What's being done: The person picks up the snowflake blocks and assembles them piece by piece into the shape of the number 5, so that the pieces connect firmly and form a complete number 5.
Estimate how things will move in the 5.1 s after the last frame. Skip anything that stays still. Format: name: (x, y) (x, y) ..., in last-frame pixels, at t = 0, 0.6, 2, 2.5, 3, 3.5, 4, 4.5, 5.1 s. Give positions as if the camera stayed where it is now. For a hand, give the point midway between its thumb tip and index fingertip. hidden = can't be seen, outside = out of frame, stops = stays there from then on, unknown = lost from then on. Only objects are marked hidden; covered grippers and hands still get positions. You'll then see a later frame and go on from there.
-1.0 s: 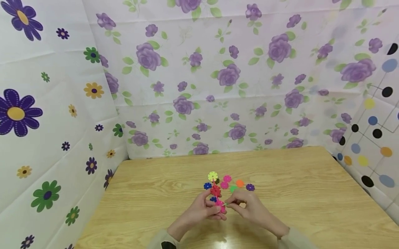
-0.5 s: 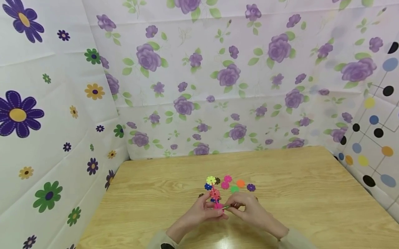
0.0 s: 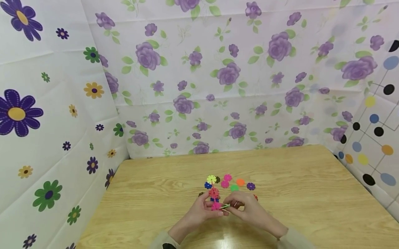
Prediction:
multicolored snowflake block assembly: (214, 194) (214, 195) (206, 193) (206, 193) (207, 194) (207, 195) stops
light green snowflake block: (225, 206) (225, 207) (217, 204) (217, 204) stops
light blue snowflake block: hidden hidden (237, 198) (237, 198) (239, 200) (239, 201) (235, 202) (230, 203) (227, 205)
right hand: (222, 205) (221, 206) (236, 197) (234, 197) (236, 198) (236, 197) (231, 196) (226, 198) (223, 200)

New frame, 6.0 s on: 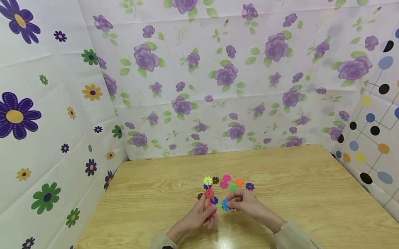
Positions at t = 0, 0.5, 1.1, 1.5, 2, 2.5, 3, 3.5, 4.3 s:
left hand: (213, 196) (213, 195) (211, 194) (213, 203) (214, 203) (213, 202) (214, 204) (216, 200) (216, 199)

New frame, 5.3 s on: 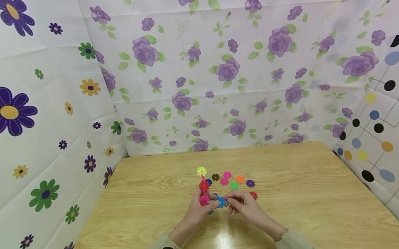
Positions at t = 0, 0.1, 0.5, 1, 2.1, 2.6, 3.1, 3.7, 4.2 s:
multicolored snowflake block assembly: (204, 190) (203, 189) (198, 188) (195, 189) (193, 189) (197, 188) (201, 188) (198, 186) (196, 187)
light green snowflake block: (213, 201) (211, 201) (206, 200) (201, 200) (201, 199) (204, 199) (207, 200) (204, 197) (201, 197)
light blue snowflake block: (221, 202) (218, 201) (213, 200) (208, 200) (208, 199) (211, 199) (215, 201) (212, 198) (211, 201)
left hand: (213, 195) (212, 194) (207, 193) (203, 193) (200, 191) (205, 191) (209, 194) (206, 189) (202, 188)
right hand: (222, 198) (222, 198) (220, 201) (217, 196) (214, 197) (214, 197) (218, 199) (215, 197) (212, 198)

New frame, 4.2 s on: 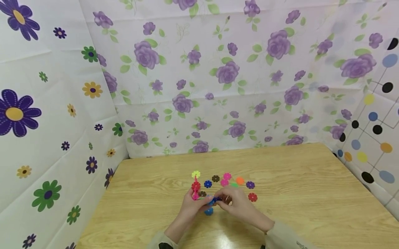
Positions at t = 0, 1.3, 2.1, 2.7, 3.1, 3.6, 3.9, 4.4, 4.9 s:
light blue snowflake block: (209, 211) (209, 211) (211, 211) (221, 208) (226, 201) (227, 202) (227, 202) (227, 203) (231, 202)
left hand: (202, 189) (199, 192) (199, 194) (201, 194) (202, 193) (205, 193) (205, 193) (209, 194) (211, 193)
right hand: (212, 199) (209, 206) (207, 210) (218, 203) (222, 195) (224, 197) (224, 197) (224, 198) (227, 197)

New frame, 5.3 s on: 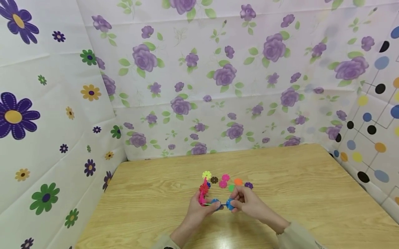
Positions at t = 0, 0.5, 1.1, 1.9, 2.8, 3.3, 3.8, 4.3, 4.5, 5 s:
multicolored snowflake block assembly: (204, 191) (205, 191) (205, 190) (207, 192) (220, 189) (219, 184) (218, 182) (215, 183) (212, 181) (206, 180)
light green snowflake block: (208, 204) (209, 205) (209, 203) (208, 207) (214, 200) (218, 196) (215, 192) (212, 192) (209, 190) hidden
light blue snowflake block: (216, 203) (217, 205) (215, 204) (213, 211) (222, 211) (221, 202) (218, 200) (215, 199) (212, 197) (205, 195)
dark blue snowflake block: (223, 205) (224, 206) (222, 206) (219, 218) (227, 219) (225, 210) hidden hidden hidden (209, 202)
light blue snowflake block: (230, 204) (230, 205) (229, 206) (226, 223) (232, 228) (230, 217) (225, 215) (223, 214) (220, 211) (211, 208)
left hand: (213, 195) (214, 196) (213, 195) (209, 189) (215, 190) (220, 199) (222, 201) (219, 200) (216, 198) (209, 196)
right hand: (228, 200) (228, 201) (226, 202) (220, 200) (216, 190) (216, 181) (216, 180) (215, 187) (218, 191) (230, 191)

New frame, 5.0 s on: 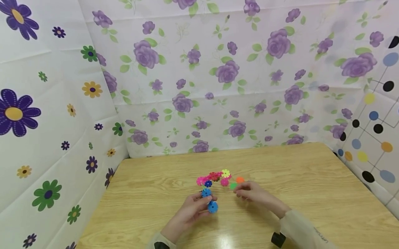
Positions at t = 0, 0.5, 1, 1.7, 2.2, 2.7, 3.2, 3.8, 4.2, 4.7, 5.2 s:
multicolored snowflake block assembly: (208, 178) (209, 178) (209, 180) (213, 179) (217, 180) (217, 180) (217, 183) (216, 181) (213, 180) (207, 177) (203, 176)
light green snowflake block: hidden hidden hidden hidden hidden (213, 187) (212, 191) (211, 189) (209, 189) (202, 185) (199, 185)
light blue snowflake block: (206, 194) (205, 193) (206, 195) (210, 194) (216, 194) (215, 194) (215, 197) (214, 195) (211, 196) (204, 192) (201, 192)
light blue snowflake block: (213, 207) (210, 207) (211, 210) (215, 209) (221, 208) (221, 209) (220, 212) (218, 210) (216, 210) (209, 206) (206, 206)
red snowflake block: hidden (253, 197) (252, 197) (234, 202) (228, 204) (228, 204) (227, 207) (225, 206) (223, 206) (216, 202) (213, 201)
left hand: (210, 194) (209, 194) (210, 197) (213, 195) (219, 196) (218, 194) (215, 195) (216, 196) (212, 198) (206, 191) (207, 192)
right hand: (232, 189) (247, 191) (248, 195) (230, 199) (224, 203) (224, 204) (222, 207) (221, 206) (219, 205) (222, 199) (233, 190)

